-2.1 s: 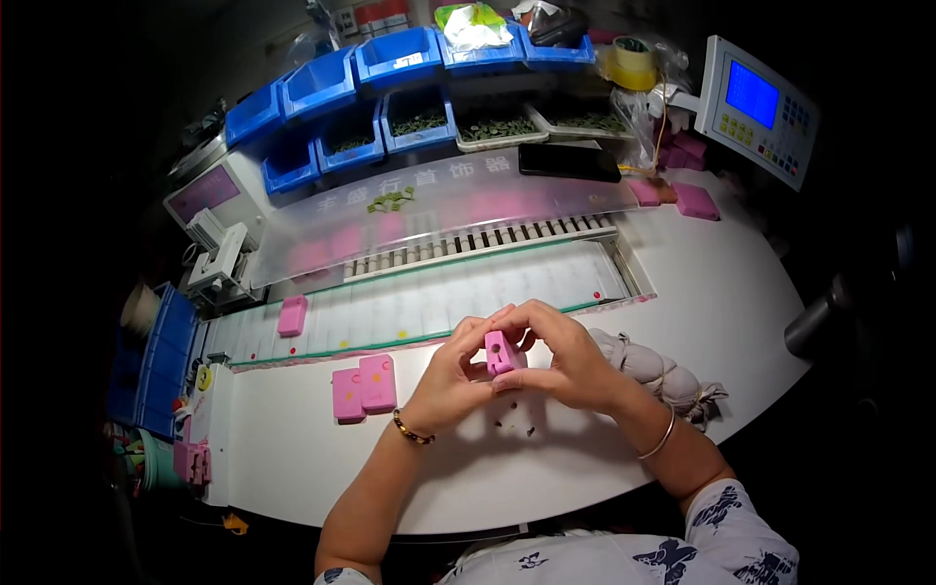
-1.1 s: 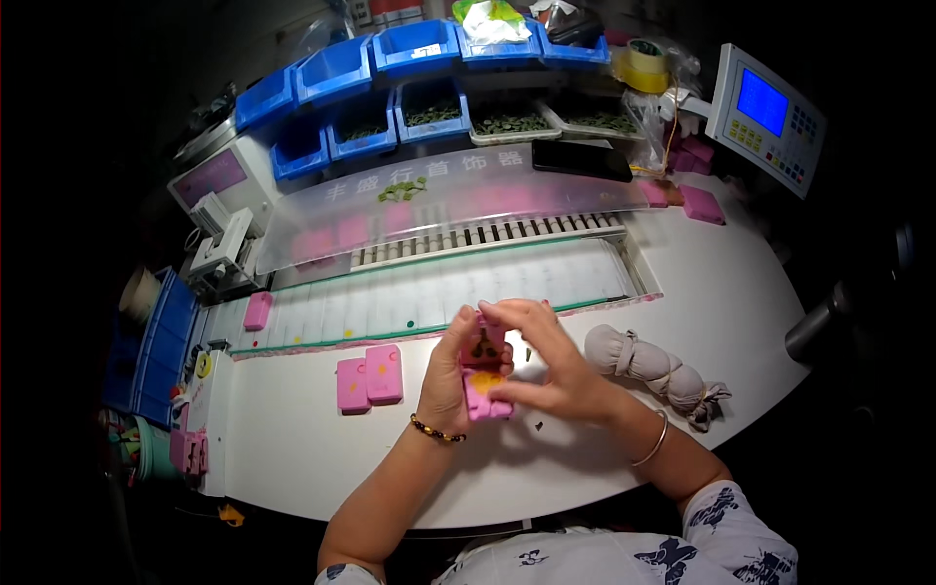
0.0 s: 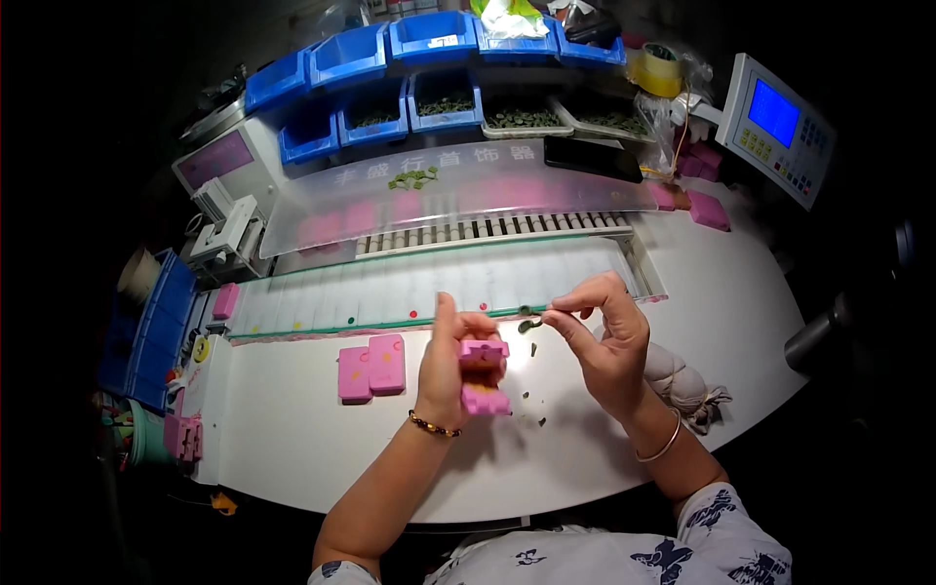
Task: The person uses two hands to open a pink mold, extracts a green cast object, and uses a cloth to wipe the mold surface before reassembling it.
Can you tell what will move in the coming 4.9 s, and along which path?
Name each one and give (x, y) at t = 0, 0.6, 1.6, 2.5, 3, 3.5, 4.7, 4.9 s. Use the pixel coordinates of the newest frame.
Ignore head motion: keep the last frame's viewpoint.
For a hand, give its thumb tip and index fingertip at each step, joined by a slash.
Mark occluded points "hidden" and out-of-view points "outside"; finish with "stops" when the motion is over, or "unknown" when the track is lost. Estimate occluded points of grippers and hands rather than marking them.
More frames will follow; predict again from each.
pink rubber mold: (484, 376) (512, 399) (526, 395) (494, 396) (558, 364) (494, 395) (507, 384) (453, 347)
tied white cloth bundle: (673, 380) (673, 380) (673, 380) (673, 380) (673, 380) (673, 380) (527, 414) (570, 371)
left hand: (438, 297)/(483, 327) (512, 346)/(517, 356) (523, 350)/(522, 355) (498, 341)/(513, 347) (499, 327)/(549, 347) (438, 319)/(511, 345) (447, 368)/(476, 334) (399, 333)/(437, 328)
right hand: (547, 320)/(564, 308) (524, 366)/(536, 361) (544, 316)/(521, 316) (562, 289)/(548, 286) (547, 394)/(526, 373) (592, 400)/(568, 372) (559, 436)/(511, 416) (598, 401)/(559, 366)

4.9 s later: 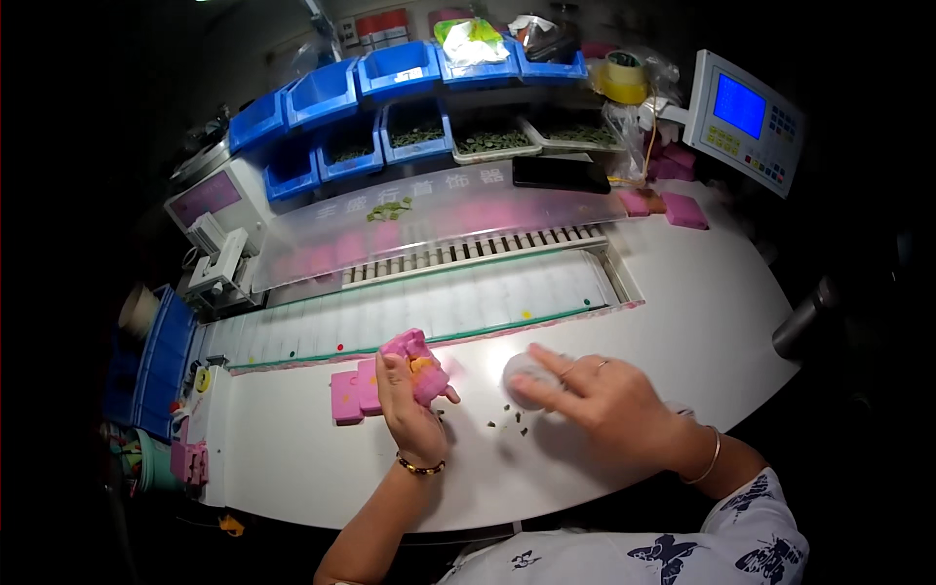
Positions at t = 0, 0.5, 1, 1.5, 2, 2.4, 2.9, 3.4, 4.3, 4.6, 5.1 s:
pink rubber mold: (417, 369) (448, 326) (438, 297) (355, 307) (330, 295) (236, 280) stops
pink rubber mold: (369, 386) (369, 386) (369, 386) (369, 386) (398, 380) (479, 329) (484, 342) (486, 328) (466, 373) (469, 391) (475, 396)
tied white cloth bundle: (538, 383) (633, 362) stops
green wax casting: hidden hidden hidden hidden hidden hidden hidden (472, 342) (466, 376) (497, 338) (478, 340)
left hand: (376, 357)/(413, 351) (441, 336)/(451, 329) (460, 379)/(465, 349) (385, 338)/(362, 319) (361, 308)/(337, 300) (475, 335)/(497, 319) (504, 388)/(499, 318) (492, 356)/(465, 317) (442, 323)/(462, 345) (451, 326)/(486, 345) (480, 351)/(492, 351)
right hand: (570, 409)/(527, 379) (560, 366)/(543, 322) (495, 368)/(492, 340) (441, 400)/(428, 338) (409, 412)/(391, 350) (480, 378)/(481, 282) (486, 374)/(489, 321) (515, 329)/(507, 295) (483, 380)/(479, 363) (508, 344)/(515, 326) (496, 356)/(499, 344)

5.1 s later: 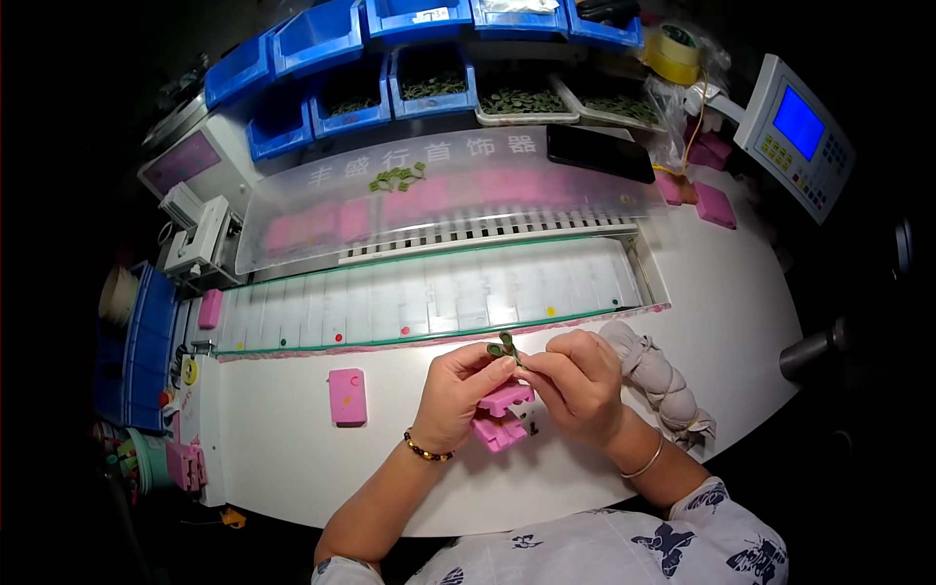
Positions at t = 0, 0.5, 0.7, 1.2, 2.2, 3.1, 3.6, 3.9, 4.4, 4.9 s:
pink rubber mold: (500, 417) (493, 393) (482, 410) (503, 425) (503, 431) (521, 344) (507, 355) (496, 376) (501, 379) (517, 403)
tied white cloth bundle: (658, 382) (658, 382) (658, 382) (658, 382) (658, 382) (658, 382) (658, 382) (657, 378) (590, 424) (542, 406)
green wax casting: (505, 348) (485, 348) (472, 340) (513, 370) (538, 380) hidden hidden hidden hidden hidden
left hand: (505, 359)/(517, 357) (491, 357)/(489, 353) (482, 353)/(487, 355) (518, 385)/(517, 386) (531, 403)/(523, 404) (487, 286)/(520, 297) (460, 313)/(525, 331) (449, 311)/(515, 329) (458, 318)/(514, 327) (480, 338)/(529, 340)
right hand: (524, 370)/(531, 359) (522, 387)/(532, 387) (524, 410)/(545, 410) (523, 376)/(512, 357) (601, 290)/(583, 280) (514, 385)/(503, 357) (515, 434)/(494, 417) (605, 379)/(623, 323) (595, 446)/(574, 389) (563, 416)/(528, 382)

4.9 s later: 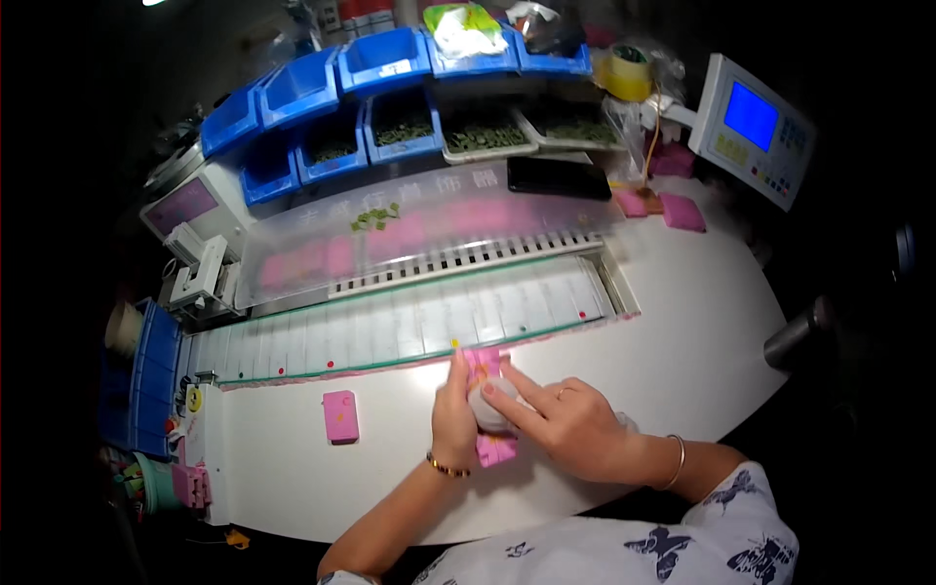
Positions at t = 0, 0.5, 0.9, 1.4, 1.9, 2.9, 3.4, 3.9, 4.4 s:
pink rubber mold: (488, 407) (444, 391) (432, 391) (437, 383) (473, 376) (329, 317) (282, 322) stops
pink rubber mold: (339, 415) (339, 415) (339, 415) (339, 415) (339, 415) (339, 415) (435, 385) (491, 368) (456, 365)
tied white cloth bundle: (515, 409) (504, 426) (495, 430) (595, 362) (626, 384) stops
green wax casting: hidden hidden hidden hidden hidden hidden hidden (490, 381) (443, 354)
left hand: (454, 353)/(501, 353) (401, 379)/(447, 353) (385, 374)/(433, 360) (413, 359)/(441, 356) (465, 390)/(456, 369) (336, 336)/(302, 317) (451, 412)/(428, 354) (506, 405)/(496, 326) (420, 331)/(431, 332)
right hand: (535, 417)/(496, 387) (530, 438)/(486, 419) (520, 446)/(474, 424) (604, 371)/(585, 332) (488, 395)/(494, 366) (500, 382)/(494, 342) (482, 407)/(472, 356) (508, 390)/(493, 348) (476, 417)/(474, 394)

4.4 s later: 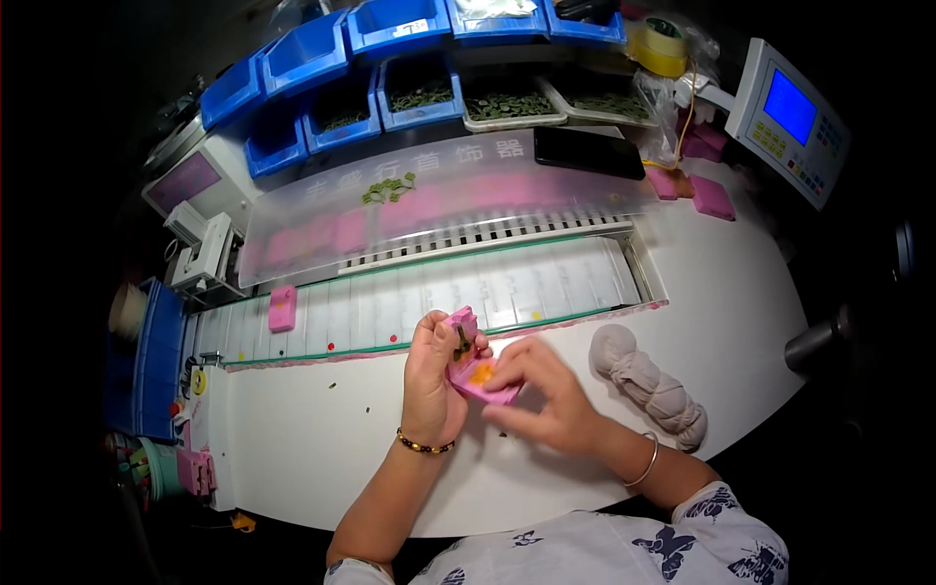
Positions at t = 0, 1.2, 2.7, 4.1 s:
pink rubber mold: (477, 361) (490, 429) (489, 447) (492, 424)
green wax casting: (462, 344) (508, 356) (514, 379) (514, 376)
left hand: (438, 319)/(450, 318) (504, 368)/(511, 375) (515, 395)/(522, 402) (503, 378)/(502, 377)
right hand: (495, 413)/(494, 389) (529, 386)/(523, 385) (532, 363)/(505, 367) (523, 384)/(512, 368)

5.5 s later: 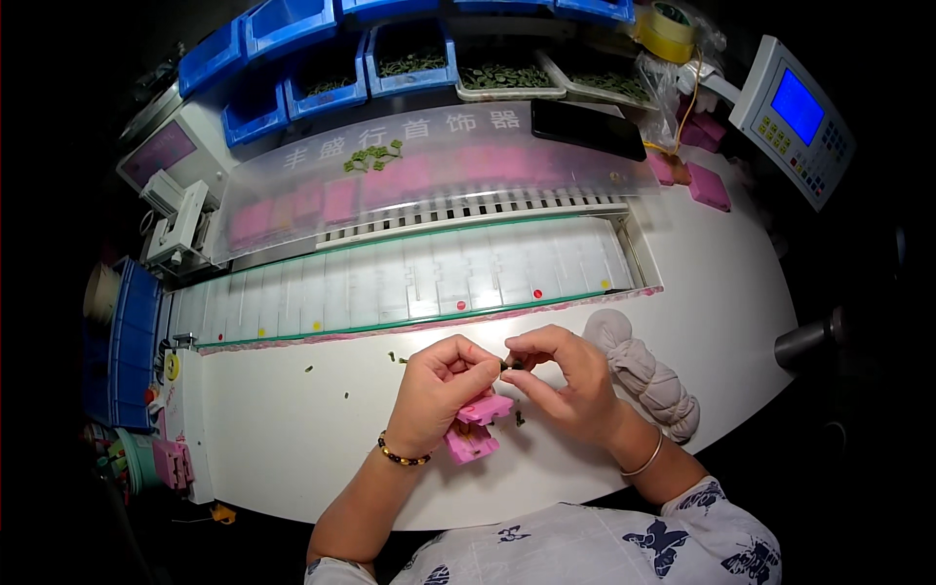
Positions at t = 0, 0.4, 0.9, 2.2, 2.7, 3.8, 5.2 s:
right hand: (511, 376)/(516, 343) (517, 369)/(521, 324) (507, 379)/(516, 347) (512, 377)/(527, 345) (517, 374)/(532, 330) (516, 370)/(525, 332) (510, 374)/(526, 343)

